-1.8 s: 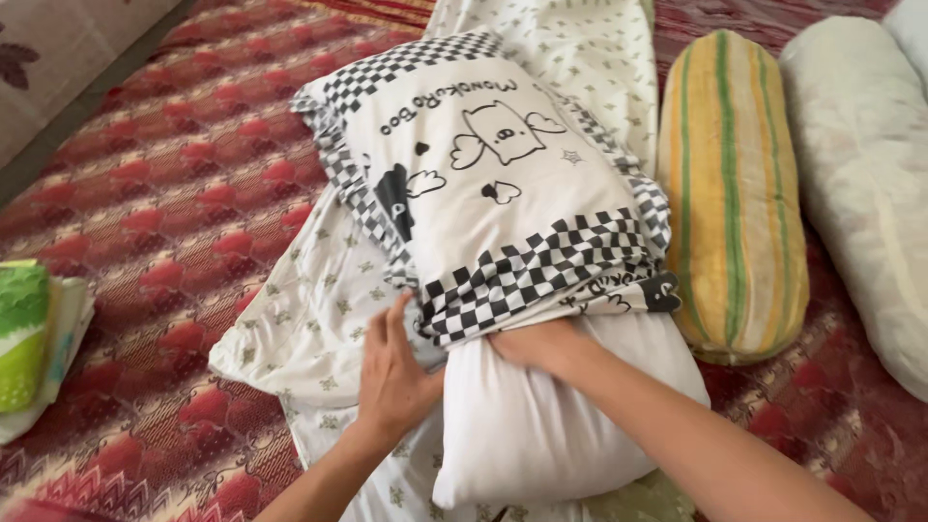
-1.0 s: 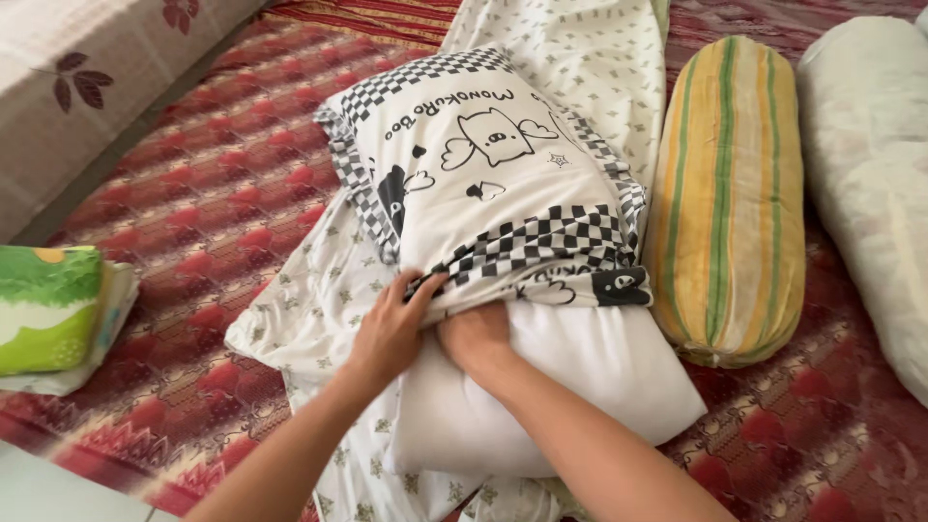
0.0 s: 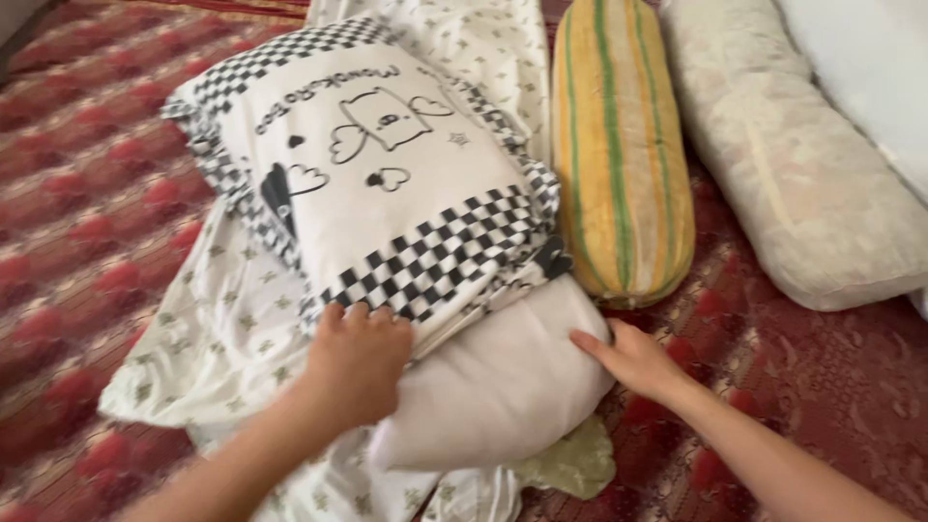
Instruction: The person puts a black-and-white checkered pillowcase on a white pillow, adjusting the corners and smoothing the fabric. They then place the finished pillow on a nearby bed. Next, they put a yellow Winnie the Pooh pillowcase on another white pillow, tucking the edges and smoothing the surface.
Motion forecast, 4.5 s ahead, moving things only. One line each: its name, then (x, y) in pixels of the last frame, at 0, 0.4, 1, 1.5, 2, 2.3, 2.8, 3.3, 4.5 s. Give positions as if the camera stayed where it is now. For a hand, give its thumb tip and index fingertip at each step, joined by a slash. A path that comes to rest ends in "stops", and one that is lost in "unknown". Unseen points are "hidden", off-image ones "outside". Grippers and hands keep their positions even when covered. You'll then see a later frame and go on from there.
black-and-white checkered pillowcase: (377, 177) (392, 167) (411, 166) (440, 201) (415, 222) (390, 229) (375, 252) (388, 229) (417, 227)
white pillow: (493, 380) (502, 366) (488, 347) (441, 394) (467, 417) hidden hidden hidden hidden
left hand: (378, 377)/(389, 346) (494, 239)/(502, 213) (587, 215)/(565, 193) (603, 373)/(632, 328) (392, 411)/(393, 356) (366, 468)/(387, 388) (353, 484)/(348, 386) outside/(435, 505) (497, 456)/(466, 466)
right hand: (576, 333)/(598, 326) (643, 318)/(582, 307) (551, 293)/(537, 271) (557, 318)/(549, 298) (472, 417)/(458, 424) (448, 372)/(435, 370) (450, 470)/(410, 448) (535, 499)/(525, 480) (550, 457)/(538, 398)

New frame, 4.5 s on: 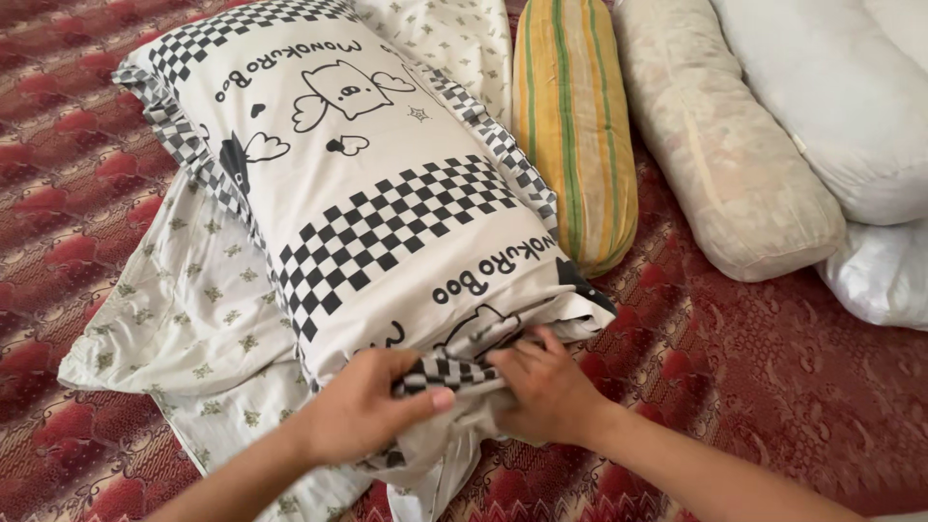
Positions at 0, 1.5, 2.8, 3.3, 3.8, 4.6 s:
black-and-white checkered pillowcase: (370, 196) (378, 194) (348, 243) (352, 235) (313, 136) (452, 209)
left hand: (448, 400)/(420, 414) (401, 388)/(374, 408) (332, 477)/(322, 416) (266, 326)/(219, 295) (104, 70)/(108, 30) outside
right hand: (500, 408)/(488, 356) (603, 366)/(613, 334) (562, 350)/(553, 312) (480, 196)/(496, 186) outside (640, 215)/(613, 143)

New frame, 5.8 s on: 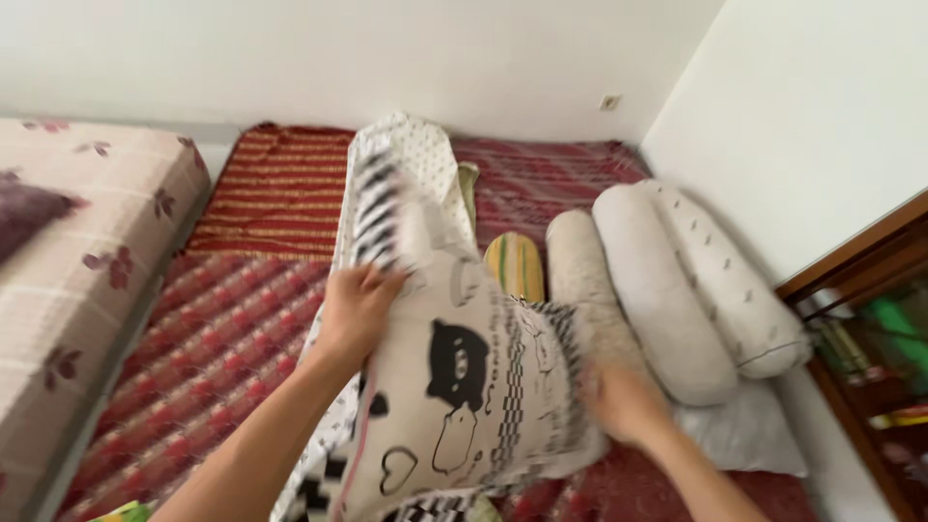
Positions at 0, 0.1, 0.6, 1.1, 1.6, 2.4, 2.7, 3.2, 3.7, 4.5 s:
black-and-white checkered pillowcase: (457, 370) (450, 340) (376, 196) (317, 262) outside outside outside outside outside outside
left hand: (400, 277)/(373, 305) (460, 218)/(433, 240) unknown
right hand: (588, 387)/(594, 376) (649, 284)/(655, 278) unknown

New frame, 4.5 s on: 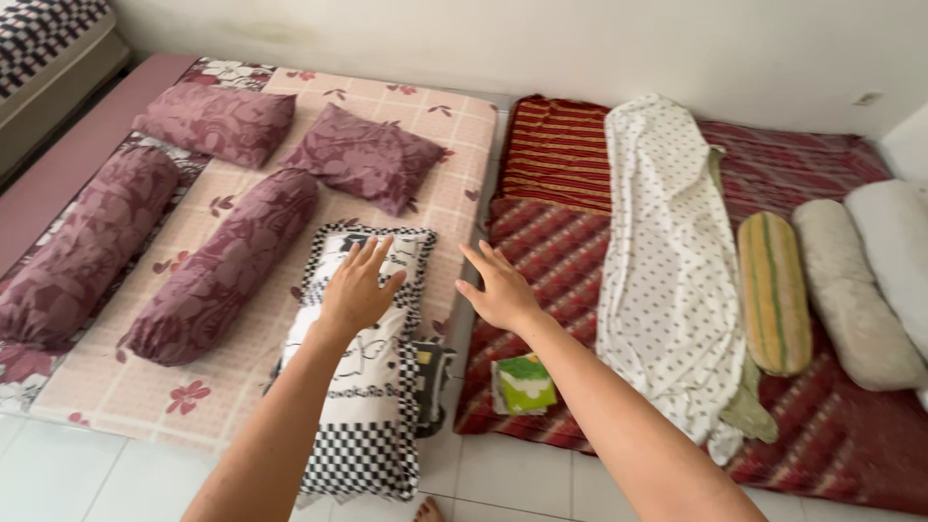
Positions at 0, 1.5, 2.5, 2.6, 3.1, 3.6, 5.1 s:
yellow-green Winnie the Pooh pillowcase: (525, 383) (525, 383) (508, 371) (507, 370) (519, 365) (625, 328) outside
left hand: (403, 274)/(388, 235) (670, 338)/(643, 314) (559, 452)/(538, 445) (550, 447)/(531, 441) (545, 422)/(536, 422) (610, 334)/(610, 324) outside
right hand: (459, 284)/(462, 244) (700, 315)/(690, 303) (523, 370)/(528, 376) (521, 370)/(526, 371) (533, 360)/(523, 354) (623, 305)/(611, 284) outside

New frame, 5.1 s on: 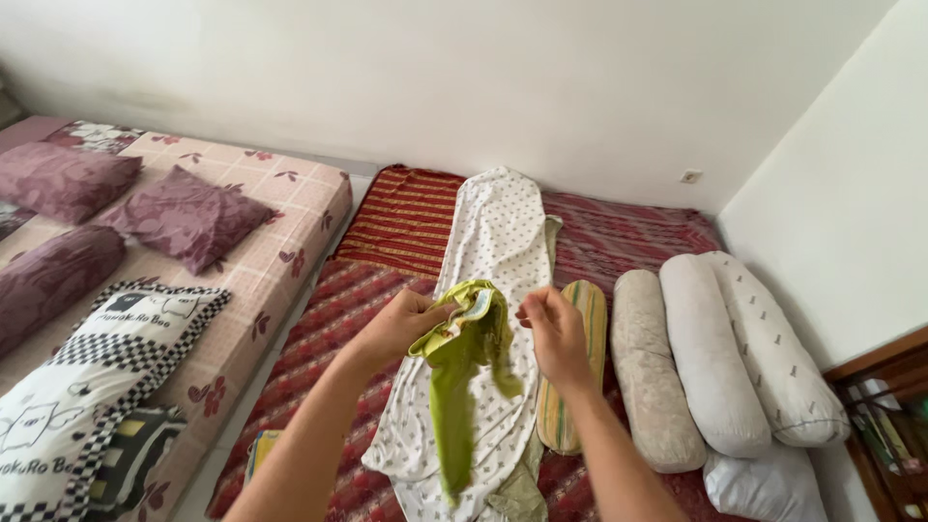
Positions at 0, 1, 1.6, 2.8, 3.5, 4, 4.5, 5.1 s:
yellow-green Winnie the Pooh pillowcase: (461, 362) (515, 401) (467, 352) (443, 343) (482, 337) (417, 344) (352, 368) (389, 412)
left hand: (455, 308)/(452, 336) (466, 308)/(461, 325) (419, 250)/(420, 245) (464, 310)/(457, 298) (483, 268)/(475, 277) (488, 266)/(480, 274) (418, 278)/(419, 265) (466, 366)/(473, 344)
right hand: (528, 293)/(521, 311) (561, 347)/(551, 330) (596, 325)/(620, 315) (496, 240)/(481, 248) (583, 253)/(590, 277) (477, 382)/(472, 365) (448, 411)/(451, 407) (458, 340)/(465, 350)

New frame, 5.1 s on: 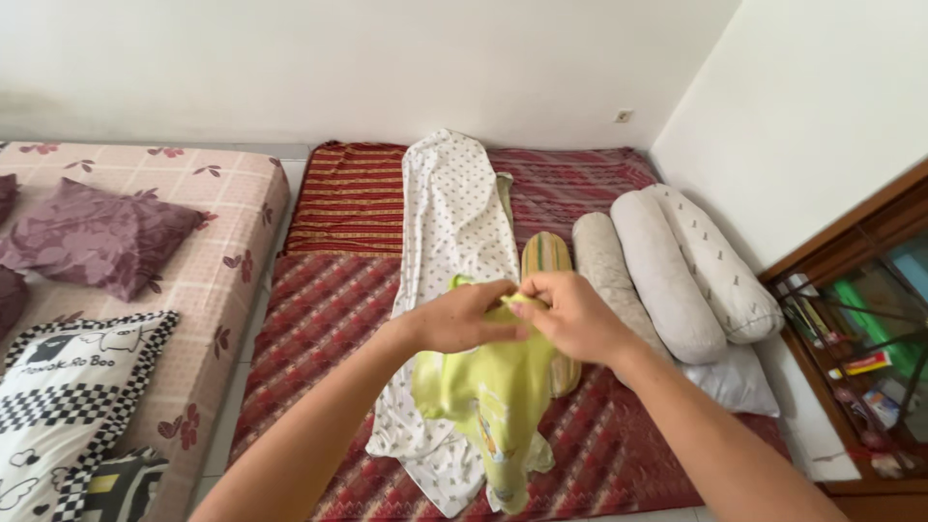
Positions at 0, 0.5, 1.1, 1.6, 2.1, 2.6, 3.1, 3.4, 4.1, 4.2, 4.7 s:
yellow-green Winnie the Pooh pillowcase: (486, 384) (559, 401) (534, 361) (512, 329) (498, 332) (481, 362) (607, 251) (597, 336) (507, 329) (494, 287) (480, 238)
left hand: (519, 330)/(515, 308) (506, 400)/(485, 389) (444, 360)/(431, 340) (430, 295)/(417, 272) (411, 289)/(437, 260) (418, 322)/(433, 296) (499, 191)/(499, 187) (508, 378)/(520, 367) (433, 276)/(433, 250) (413, 227)/(412, 208) (426, 277)/(425, 256)
right hand: (512, 307)/(518, 315) (649, 398)/(650, 379) (662, 342)/(654, 336) (635, 403)/(618, 382) (608, 373)/(573, 338) (602, 418)/(576, 395) (722, 209)/(721, 205) (705, 334)/(694, 341) (565, 238)/(560, 235) (554, 195)/(557, 188) (541, 249)/(532, 222)

